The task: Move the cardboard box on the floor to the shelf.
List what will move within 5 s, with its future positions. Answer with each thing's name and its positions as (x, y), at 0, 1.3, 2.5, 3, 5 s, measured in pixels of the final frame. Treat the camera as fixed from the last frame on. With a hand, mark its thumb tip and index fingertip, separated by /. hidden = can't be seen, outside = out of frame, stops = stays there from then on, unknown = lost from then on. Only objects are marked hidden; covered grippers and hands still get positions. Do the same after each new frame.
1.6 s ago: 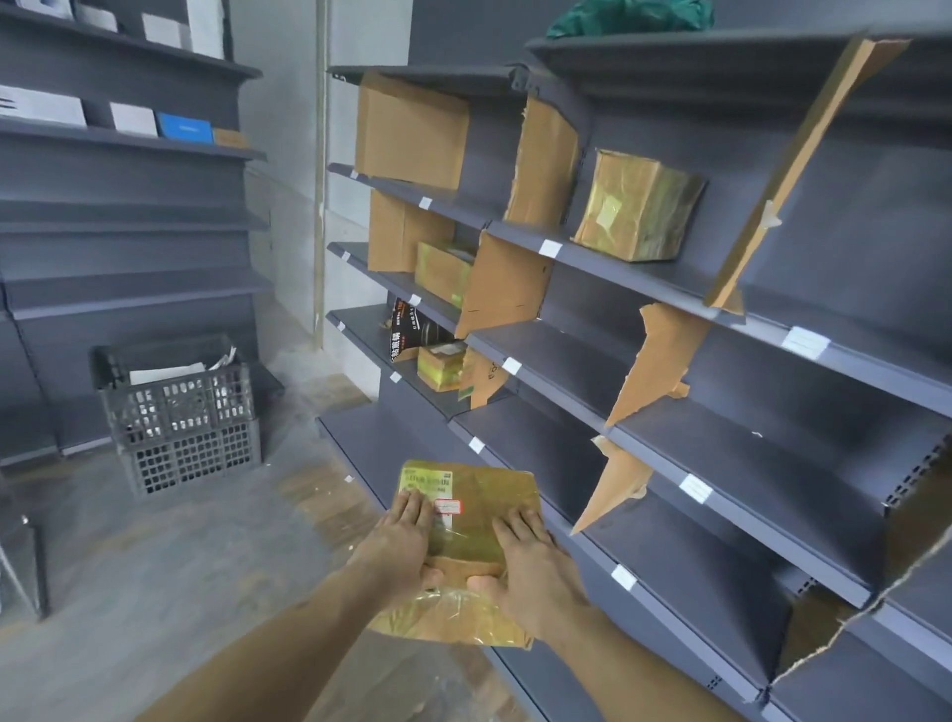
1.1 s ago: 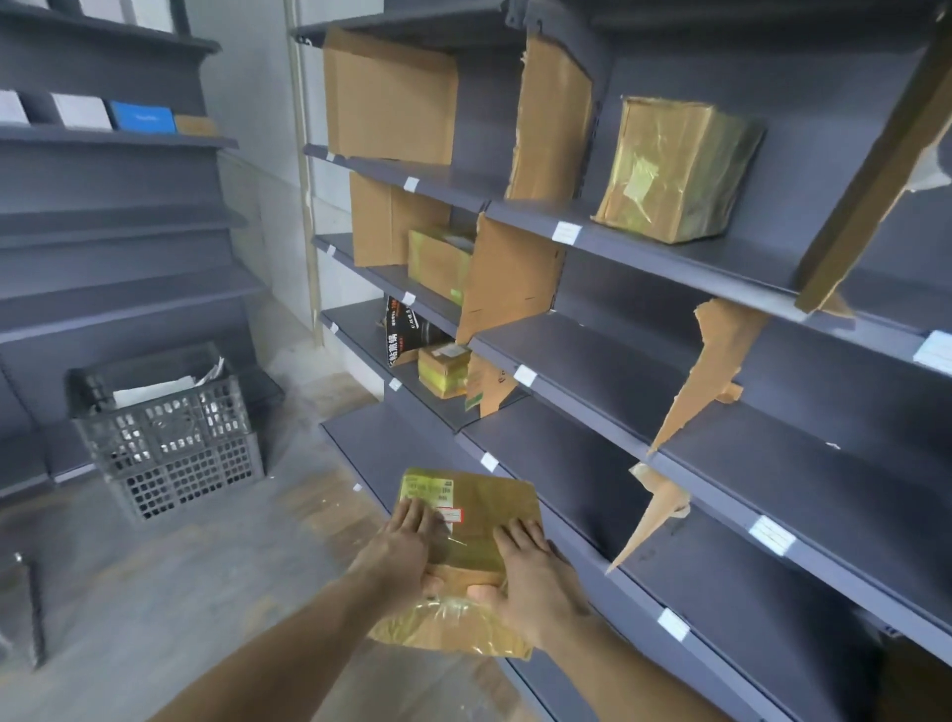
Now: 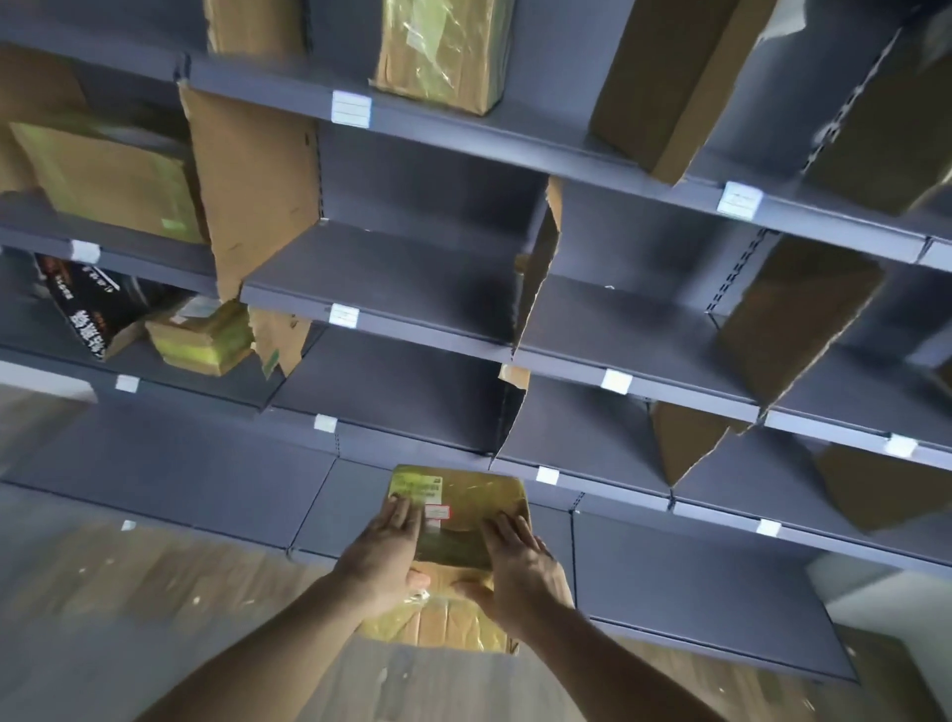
flat cardboard box with yellow tape: (451, 551) (348, 526) (598, 636) (628, 616) (599, 435)
left hand: (433, 561)/(418, 487) (309, 529)/(312, 473) (585, 635)/(582, 560) (618, 613)/(611, 542) (592, 424)/(574, 418)
right hand: (452, 577)/(482, 510) (332, 561)/(372, 520) (612, 657)/(637, 642) (651, 646)/(664, 633) (623, 429)/(637, 419)

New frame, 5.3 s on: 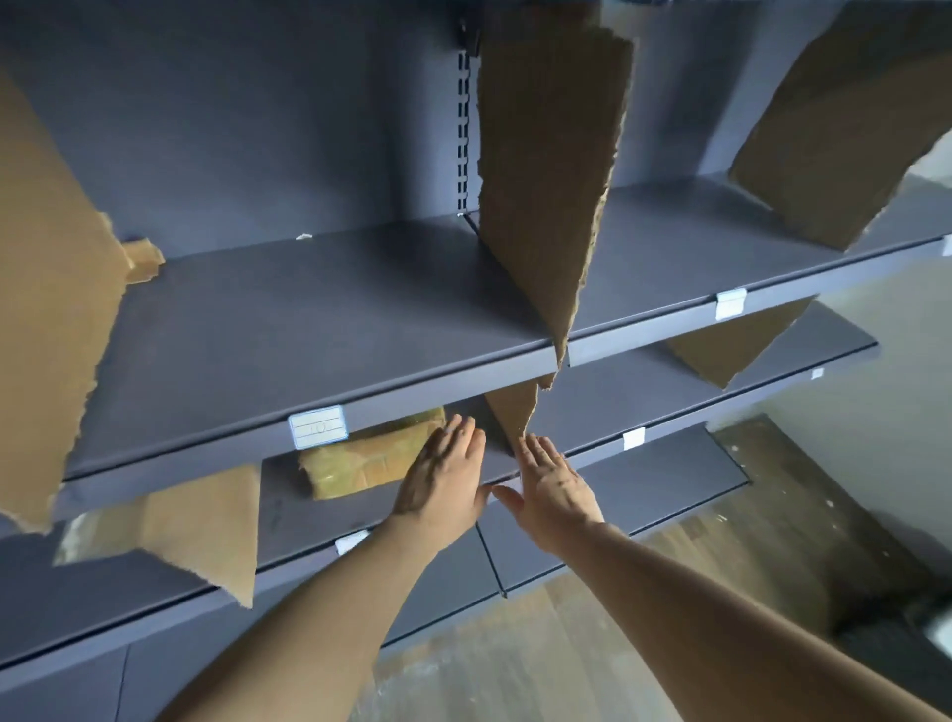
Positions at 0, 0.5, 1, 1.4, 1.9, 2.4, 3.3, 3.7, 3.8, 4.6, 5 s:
left hand: (493, 478)/(481, 418) outside unknown
right hand: (495, 474)/(521, 425) outside unknown

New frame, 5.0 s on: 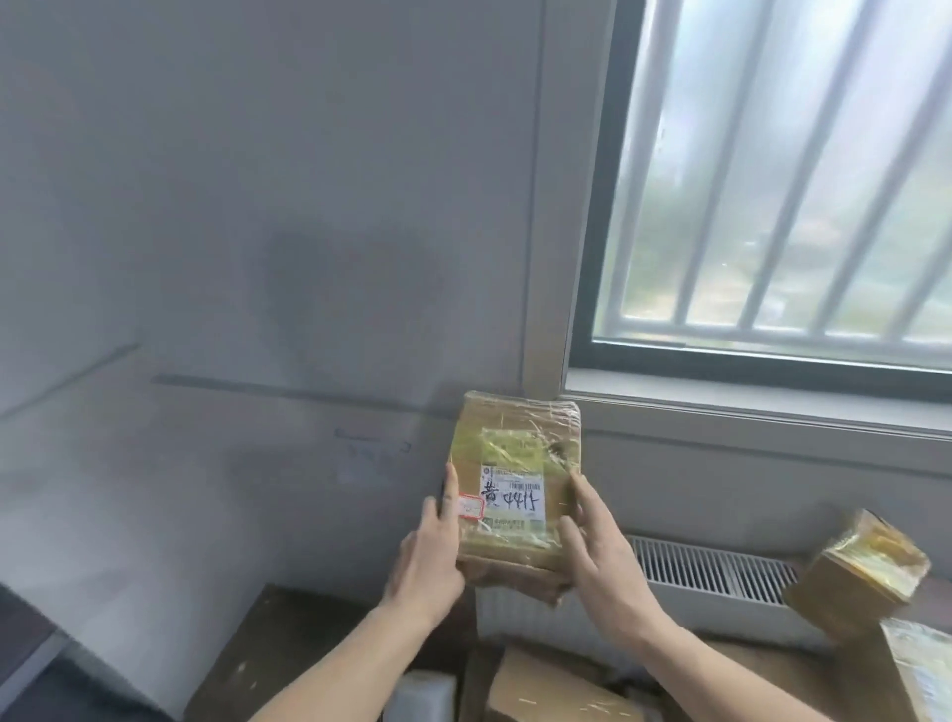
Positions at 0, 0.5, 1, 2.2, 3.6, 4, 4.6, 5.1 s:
taped cardboard box with handwritten white label: (515, 494) (448, 510) (341, 647) hidden hidden hidden hidden hidden
left hand: (440, 559)/(443, 460) (399, 601)/(355, 484) (341, 716)/(209, 609) unknown
right hand: (557, 519)/(556, 471) (464, 606)/(501, 478) (367, 689)/(353, 567) unknown

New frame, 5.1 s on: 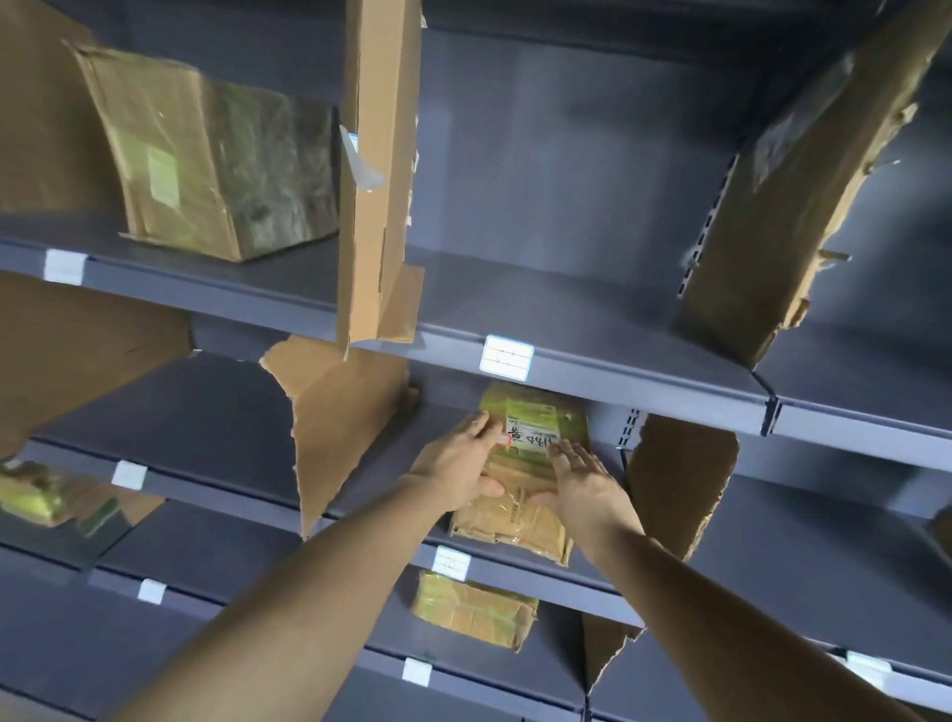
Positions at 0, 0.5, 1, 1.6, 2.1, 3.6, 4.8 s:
left hand: (503, 482)/(499, 411) (507, 481)/(491, 398) (619, 570)/(640, 518) outside unknown
right hand: (531, 498)/(554, 442) (528, 469)/(561, 416) (643, 536)/(655, 495) outside unknown

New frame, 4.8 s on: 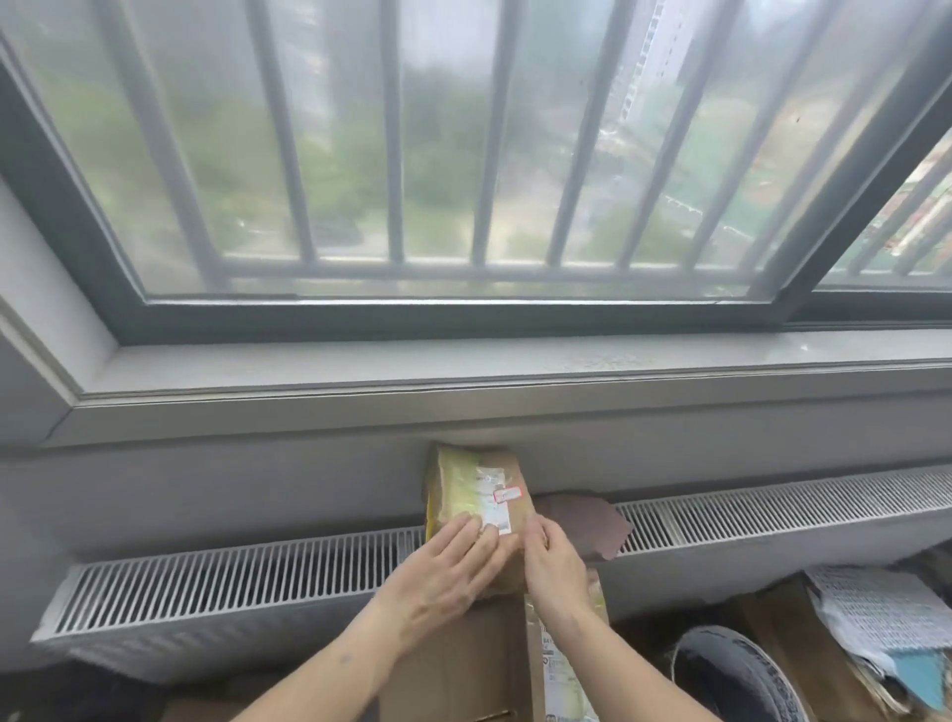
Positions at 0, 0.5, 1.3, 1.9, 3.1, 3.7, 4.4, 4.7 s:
small taped cardboard box with red sticker: (479, 509) (407, 484) (333, 453) (317, 465) hidden hidden hidden hidden
left hand: (470, 559)/(495, 531) (393, 604)/(366, 508) (272, 526)/(287, 437) (245, 535)/(269, 443) unknown
right hand: (532, 509)/(524, 512) (444, 503)/(428, 502) (319, 606)/(337, 520) (359, 614)/(323, 533) unknown

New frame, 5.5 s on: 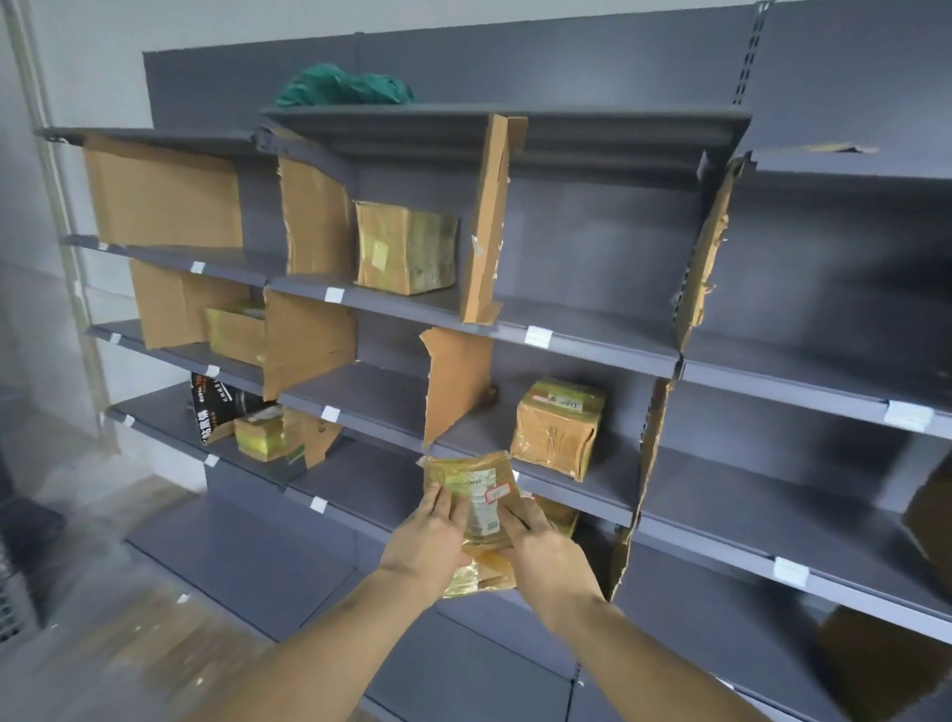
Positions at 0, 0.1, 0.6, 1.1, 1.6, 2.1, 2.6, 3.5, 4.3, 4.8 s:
small taped cardboard box with red sticker: (473, 521) (451, 510) (335, 472) (327, 449) (358, 463) (425, 510) (561, 587) hidden (771, 673) (398, 490)
left hand: (458, 538)/(465, 476) (443, 531)/(444, 471) (323, 493)/(323, 444) (321, 465)/(322, 427) (350, 475)/(357, 442) (412, 527)/(434, 487) (533, 579)/(583, 550) unknown
right hand: (526, 551)/(502, 496) (502, 541)/(479, 487) (374, 551)/(361, 495) (351, 456)/(344, 432) (378, 467)/(379, 447) (438, 526)/(447, 501) (576, 621)/(590, 597) unknown

